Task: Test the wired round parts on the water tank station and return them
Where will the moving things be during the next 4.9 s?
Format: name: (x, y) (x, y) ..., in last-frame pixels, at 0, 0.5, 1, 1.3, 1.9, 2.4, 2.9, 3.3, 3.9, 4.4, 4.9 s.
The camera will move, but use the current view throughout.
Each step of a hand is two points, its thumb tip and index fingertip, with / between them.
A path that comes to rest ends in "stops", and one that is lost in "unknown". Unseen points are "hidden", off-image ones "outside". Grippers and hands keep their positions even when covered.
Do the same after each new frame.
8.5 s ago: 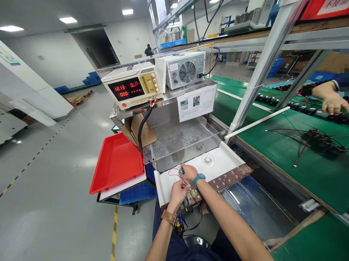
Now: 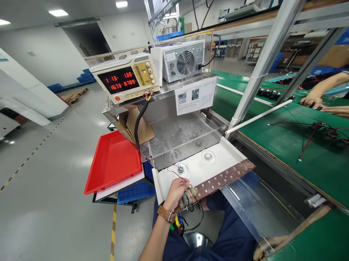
round black part with circuit board and red-black wires: (181, 170) (181, 170) (181, 170) (181, 170) (186, 157) (337, 134) (341, 139) hidden hidden hidden hidden
round black part with circuit board and red-black wires: hidden hidden hidden hidden outside outside outside outside (178, 167) stops
left hand: (192, 183)/(189, 182) (190, 184)/(187, 183) (188, 185)/(187, 183) (189, 185)/(188, 183) (188, 168)/(184, 168) (224, 162)/(217, 160) (225, 175)/(219, 173) (258, 195)/(252, 168) (156, 222)/(157, 231) (178, 190)/(183, 192) (185, 181)/(183, 180)

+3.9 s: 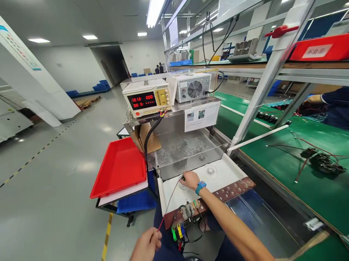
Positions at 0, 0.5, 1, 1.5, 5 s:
left hand: (162, 228)/(162, 239) (186, 198)/(189, 201) (191, 191)/(188, 191) (196, 195)/(195, 193) (230, 209)/(217, 183)
right hand: (181, 180)/(184, 178) (181, 185)/(184, 178) (183, 184)/(185, 178) (183, 184)/(185, 178) (255, 193)/(247, 179)

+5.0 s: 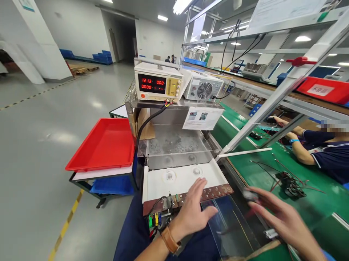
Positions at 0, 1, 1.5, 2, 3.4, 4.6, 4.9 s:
round black part with circuit board and red-black wires: (250, 195) (171, 175) stops
left hand: (213, 207)/(206, 182) (175, 204)/(178, 219) (180, 183)/(178, 184) unknown
right hand: (237, 198)/(233, 184) (169, 179)/(170, 174) stops

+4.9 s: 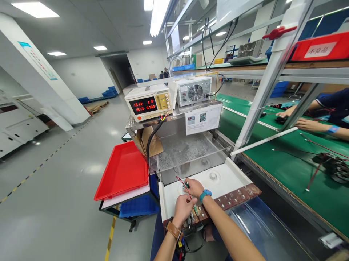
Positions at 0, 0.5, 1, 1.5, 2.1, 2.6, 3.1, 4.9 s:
left hand: (195, 199)/(192, 205) (196, 199)/(192, 205) (196, 200)/(192, 205) (197, 198)/(193, 205) (198, 198)/(193, 205) (197, 199)/(192, 206) (198, 199)/(192, 206) (196, 188)/(193, 186)
right hand: (185, 190)/(185, 184) (185, 190)/(185, 184) (185, 189)/(185, 183) (186, 189)/(185, 183) (185, 190)/(185, 183) (185, 190)/(185, 184) (185, 190)/(185, 183) outside

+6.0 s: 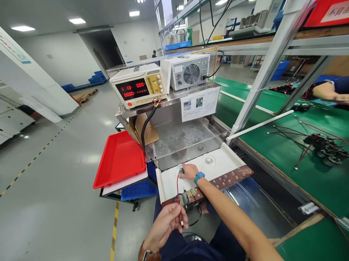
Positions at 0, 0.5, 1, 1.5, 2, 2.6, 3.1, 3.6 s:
left hand: (182, 204)/(184, 213) (191, 181)/(189, 183) (193, 184)/(191, 183) stops

